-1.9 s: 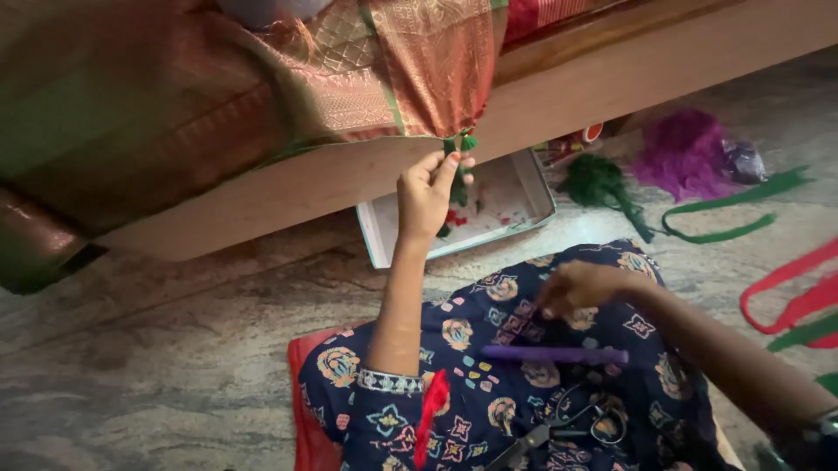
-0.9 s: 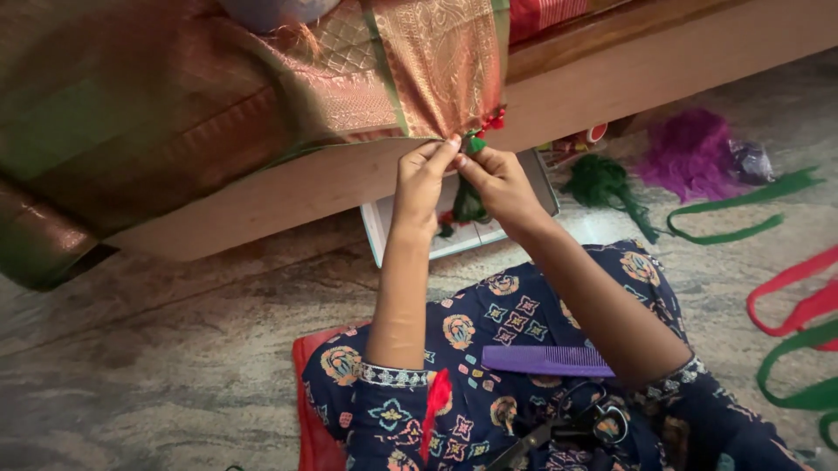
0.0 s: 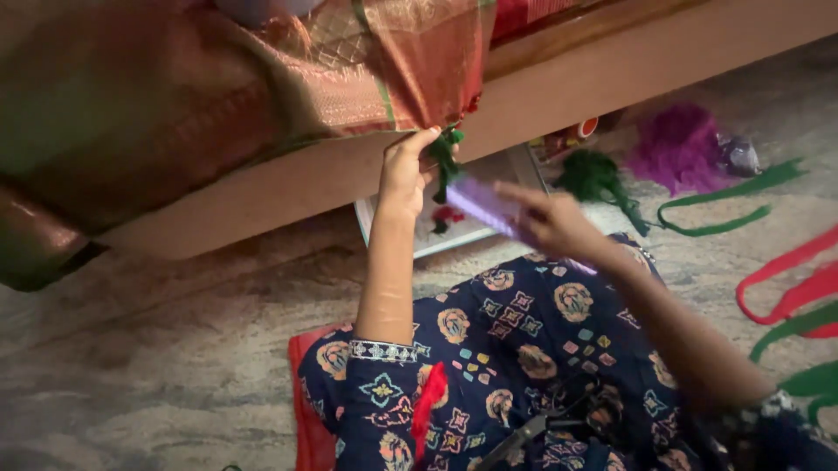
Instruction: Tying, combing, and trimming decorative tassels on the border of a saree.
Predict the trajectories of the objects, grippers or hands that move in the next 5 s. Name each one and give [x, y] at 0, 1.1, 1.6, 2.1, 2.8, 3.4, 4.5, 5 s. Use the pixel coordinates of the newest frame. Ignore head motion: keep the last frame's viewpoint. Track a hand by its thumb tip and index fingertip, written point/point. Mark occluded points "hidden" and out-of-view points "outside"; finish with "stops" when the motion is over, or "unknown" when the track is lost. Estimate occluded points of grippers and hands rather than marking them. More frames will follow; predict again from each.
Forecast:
purple comb: [504, 216] [519, 138] [536, 170] [558, 169] [506, 338] stops
green thread bundle: [444, 164] [445, 171] [455, 174] [457, 168] [446, 180] [432, 165] [447, 180] [446, 180]
green and copper silk saree: [242, 101] [245, 102] [246, 92] [259, 107] [239, 92] [227, 89] [212, 90] [211, 98]
left hand: [433, 132]/[442, 130] [434, 130]/[443, 133] [437, 128]/[441, 126] [441, 134]/[452, 137] [441, 148]/[453, 150] [424, 149]/[433, 151] [430, 146]/[430, 143] [427, 143]/[429, 141]
right hand: [508, 222]/[496, 191] [509, 147]/[487, 148] [524, 165]/[517, 151] [514, 154]/[492, 154] [502, 234]/[491, 227] [438, 148]/[424, 148] [362, 44]/[349, 37] [328, 25]/[325, 23]

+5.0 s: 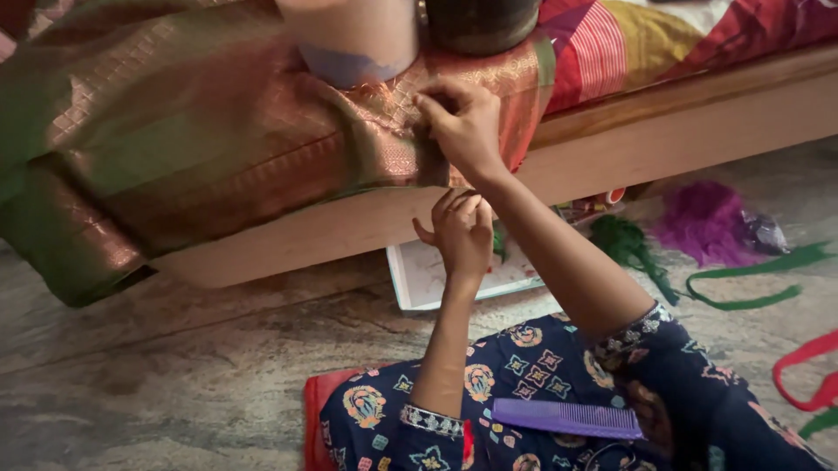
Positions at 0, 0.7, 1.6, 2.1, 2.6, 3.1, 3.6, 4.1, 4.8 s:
green thread bundle: [499, 241] [490, 235] [485, 228] [487, 230] [485, 234] [486, 236] [491, 242] stops
green and copper silk saree: [291, 141] [298, 132] [298, 125] [294, 135] [301, 145] [309, 150] stops
thin gold thread: [419, 115] hidden hidden [825, 442] [620, 298] [536, 239] [491, 207] [495, 201] [482, 204]
right hand: [419, 95]/[415, 92] [594, 315]/[598, 322] outside [770, 342]/[752, 343] [720, 336]/[695, 340] [587, 271]/[583, 273] [503, 208]/[505, 201] [521, 178]/[494, 177] [484, 202]/[472, 196]

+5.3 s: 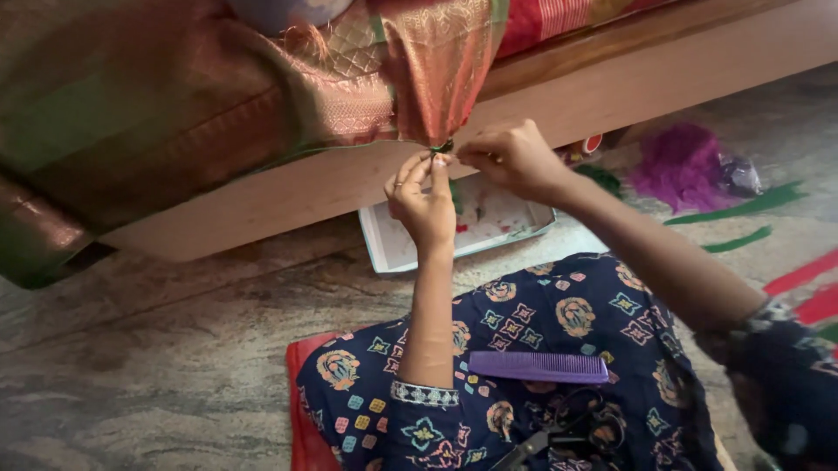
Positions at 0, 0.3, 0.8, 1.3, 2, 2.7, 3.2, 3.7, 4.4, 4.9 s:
green thread bundle: [454, 194] [455, 192] [456, 190] [452, 190] hidden hidden [467, 195] [464, 192] [459, 177] [451, 179]
thin gold thread: [448, 153] [445, 152] [441, 150] [440, 148] [440, 148] [450, 148] [451, 150] [467, 167] [451, 140] [451, 139]
left hand: [440, 163]/[444, 160] [438, 162]/[434, 156] [442, 161]/[441, 157] [438, 159]/[442, 158] [443, 158]/[442, 156] [447, 156]/[445, 157] [449, 154]/[448, 158] [454, 155]/[447, 159] [439, 148]/[442, 136] [444, 149]/[445, 140]
right hand: [466, 161]/[459, 150] [412, 136]/[399, 134] [453, 143]/[449, 139] [469, 153]/[464, 146] [444, 140]/[440, 135] [468, 155]/[462, 149] [474, 159]/[466, 150] [464, 148]/[455, 150] [457, 135]/[457, 138] [458, 141]/[463, 141]

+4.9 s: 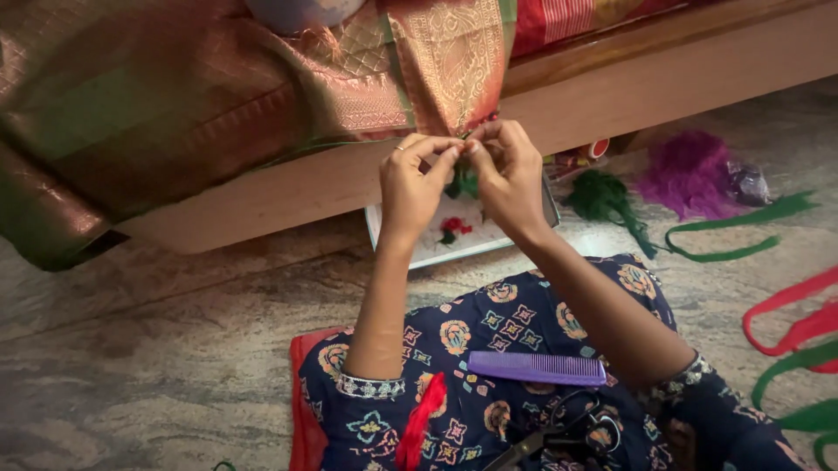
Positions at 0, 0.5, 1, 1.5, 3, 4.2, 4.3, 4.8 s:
green thread bundle: [462, 181] [468, 191] [468, 194] [465, 179] [479, 179] [471, 180] [468, 178] [468, 157]
green and copper silk saree: [262, 101] [267, 101] [270, 101] [267, 100] [275, 99] [277, 103] [278, 102] [296, 104]
thin gold thread: [463, 140] [458, 149] [453, 158] [456, 145] [469, 143] [463, 134] [463, 143] [456, 138]
left hand: [456, 150]/[458, 141] [462, 149]/[455, 149] [458, 153]/[452, 147] [442, 144]/[441, 141] [460, 145]/[457, 142] [456, 121]/[465, 139] [432, 131]/[457, 144] [460, 136]/[438, 131]
right hand: [471, 142]/[476, 143] [470, 146]/[469, 143] [467, 153]/[464, 144] [478, 150]/[477, 148] [494, 146]/[491, 139] [483, 124]/[485, 126] [482, 131]/[484, 132] [609, 424]/[600, 411]

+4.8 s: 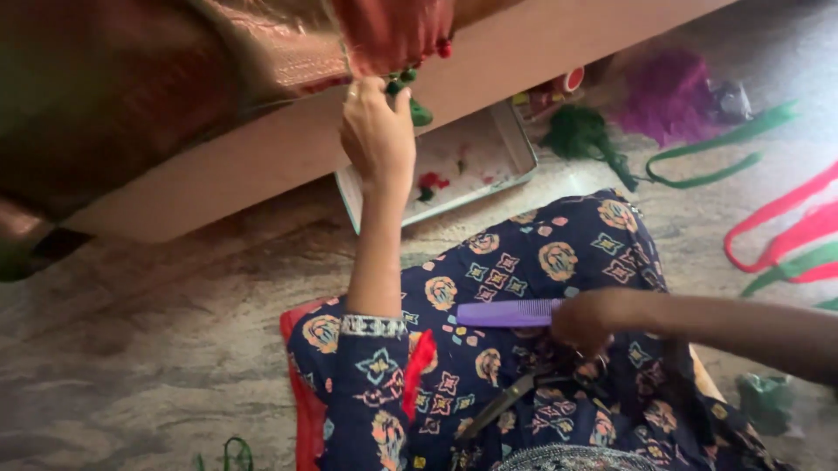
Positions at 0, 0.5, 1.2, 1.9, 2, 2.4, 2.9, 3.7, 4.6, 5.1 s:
black-handled scissors: [528, 382] [528, 376] [532, 239] [472, 166] [471, 166] [484, 172] [520, 162] [515, 101] [505, 101] [504, 106]
green thread bundle: [418, 111] [418, 129] [416, 135] [408, 141] [409, 140] [404, 121] [415, 135] [415, 164] stops
green and copper silk saree: [216, 76] [212, 73] [193, 72] [184, 74] [185, 74] [190, 73] [201, 79] stops
thin gold thread: [400, 90] [393, 86] [393, 96] [384, 101] [384, 101] hidden hidden hidden hidden hidden
left hand: [405, 89]/[381, 87] [395, 94]/[390, 104] [378, 102]/[385, 103] [376, 110]/[383, 110] [378, 109]/[383, 111] [381, 111]/[385, 110] [402, 99]/[417, 106] [406, 116]/[423, 116] stops
right hand: [596, 362]/[586, 351] [592, 375]/[573, 354] [554, 283]/[553, 273] [520, 196]/[538, 210] [521, 198]/[534, 210] [527, 206]/[541, 220] [562, 202]/[578, 217] [573, 157]/[594, 119] [567, 156]/[574, 114] [563, 160]/[561, 123]

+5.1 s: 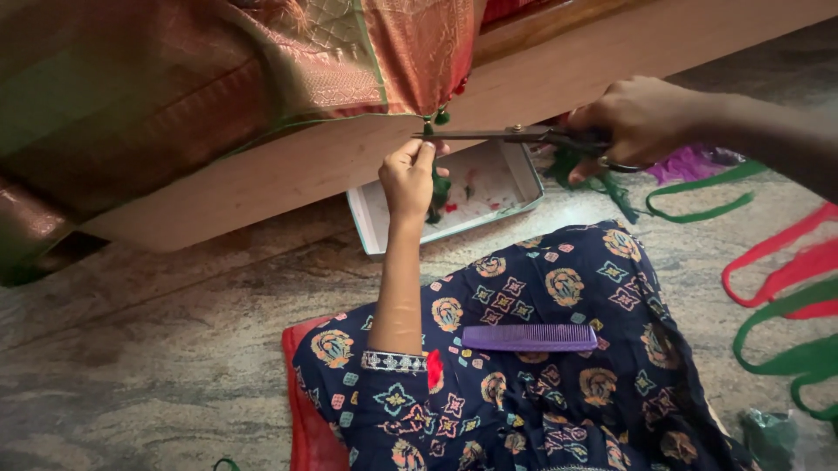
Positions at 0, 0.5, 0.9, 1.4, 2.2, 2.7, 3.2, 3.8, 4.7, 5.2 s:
black-handled scissors: [529, 135] [527, 168] [558, 336] [552, 394] stops
green thread bundle: [439, 187] [440, 190] [432, 183] [451, 175] [567, 246] [567, 234] stops
green and copper silk saree: [238, 90] [242, 83] [242, 83] [242, 83] [242, 83] [252, 89] [251, 78] stops
left hand: [427, 141]/[442, 144] [425, 146]/[439, 151] [417, 149]/[432, 150] [436, 148]/[452, 151] [408, 187]/[403, 185] [410, 109]/[428, 93] [441, 111]/[446, 105] [443, 110]/[447, 105] [409, 91]/[439, 85] [450, 87]/[470, 92]
right hand: [577, 188]/[574, 153] [563, 218]/[588, 200] [595, 370]/[607, 339] [476, 261]/[473, 216] [604, 277]/[615, 278] [479, 95]/[472, 83] [490, 83]/[481, 77] [469, 103]/[474, 87] [506, 67]/[506, 68] [515, 65]/[521, 65]

